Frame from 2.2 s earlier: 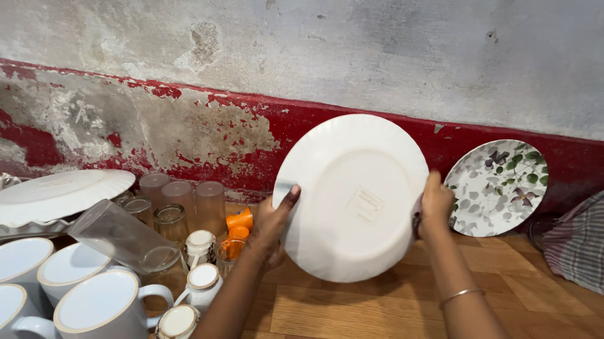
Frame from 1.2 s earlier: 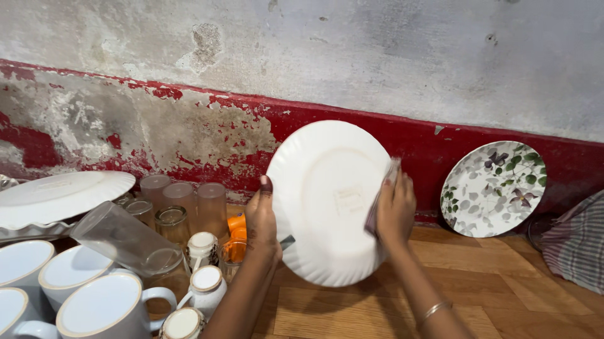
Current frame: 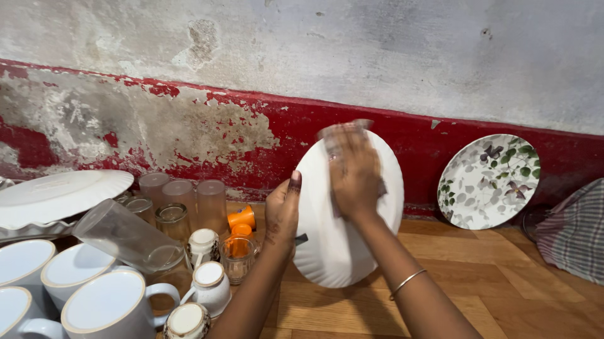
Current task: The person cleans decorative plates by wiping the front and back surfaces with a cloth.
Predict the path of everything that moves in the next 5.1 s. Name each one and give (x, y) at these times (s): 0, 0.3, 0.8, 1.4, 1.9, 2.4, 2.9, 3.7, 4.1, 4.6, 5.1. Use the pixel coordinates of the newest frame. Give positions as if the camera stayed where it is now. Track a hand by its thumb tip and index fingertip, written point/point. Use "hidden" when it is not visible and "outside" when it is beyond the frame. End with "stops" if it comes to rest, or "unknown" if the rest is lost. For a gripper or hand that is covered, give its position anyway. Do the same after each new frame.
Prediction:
white plate with floral pattern: (343, 209) (342, 191) (355, 206) (339, 210) (350, 197) (328, 181) (332, 203) (320, 182) (342, 196) (334, 199) (334, 202)
small checkered wiping cloth: (347, 151) (378, 234) (412, 177) (380, 156) (328, 185) (337, 202) (383, 161) (345, 204) (325, 188) (392, 197) (389, 185)
left hand: (294, 172)/(314, 185) (278, 173)/(301, 177) (315, 162)/(318, 186) (277, 172)/(297, 194) (281, 169)/(305, 188) (251, 165)/(277, 173) (267, 177)/(289, 186) (244, 168)/(266, 173) (270, 173)/(294, 180) (262, 174)/(286, 188) (267, 183)/(286, 190)
right hand: (333, 159)/(340, 127) (402, 200)/(385, 203) (418, 159)/(415, 156) (385, 150)/(381, 130) (311, 209)/(307, 176) (319, 222)/(327, 190) (382, 153)/(389, 139) (336, 228)/(332, 197) (297, 210)/(292, 179) (380, 197)/(396, 188) (371, 178)/(384, 162)

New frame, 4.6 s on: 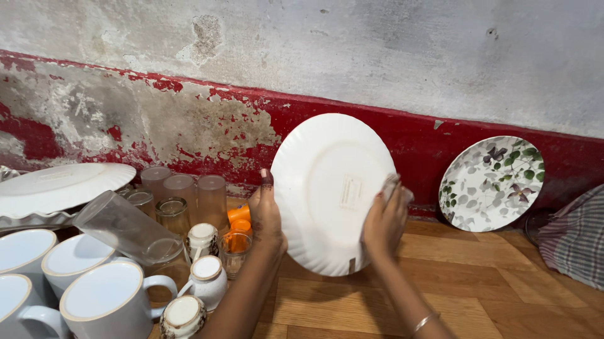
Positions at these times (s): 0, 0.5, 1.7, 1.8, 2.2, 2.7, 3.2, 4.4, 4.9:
white plate with floral pattern: (334, 194) (335, 198) (338, 223) (339, 220) (334, 221) (307, 186) (273, 166) (497, 178) (502, 182)
small checkered wiping cloth: (393, 193) (389, 181) (376, 199) (348, 199) (327, 161) (284, 199) (341, 268) (309, 261) (309, 261)
left hand: (262, 168)/(286, 183) (267, 177)/(287, 185) (287, 200)/(296, 186) (288, 194)/(298, 183) (288, 183)/(300, 182) (267, 164)/(276, 157) (231, 141)/(241, 133) (435, 174)/(432, 162) (452, 179)/(441, 175)
right hand: (381, 193)/(397, 184) (372, 174)/(385, 158) (374, 191)/(370, 195) (340, 208)/(346, 187) (321, 174)/(324, 147) (291, 212)/(285, 190) (331, 237)/(333, 231) (552, 193)/(553, 191) (547, 197)/(550, 195)

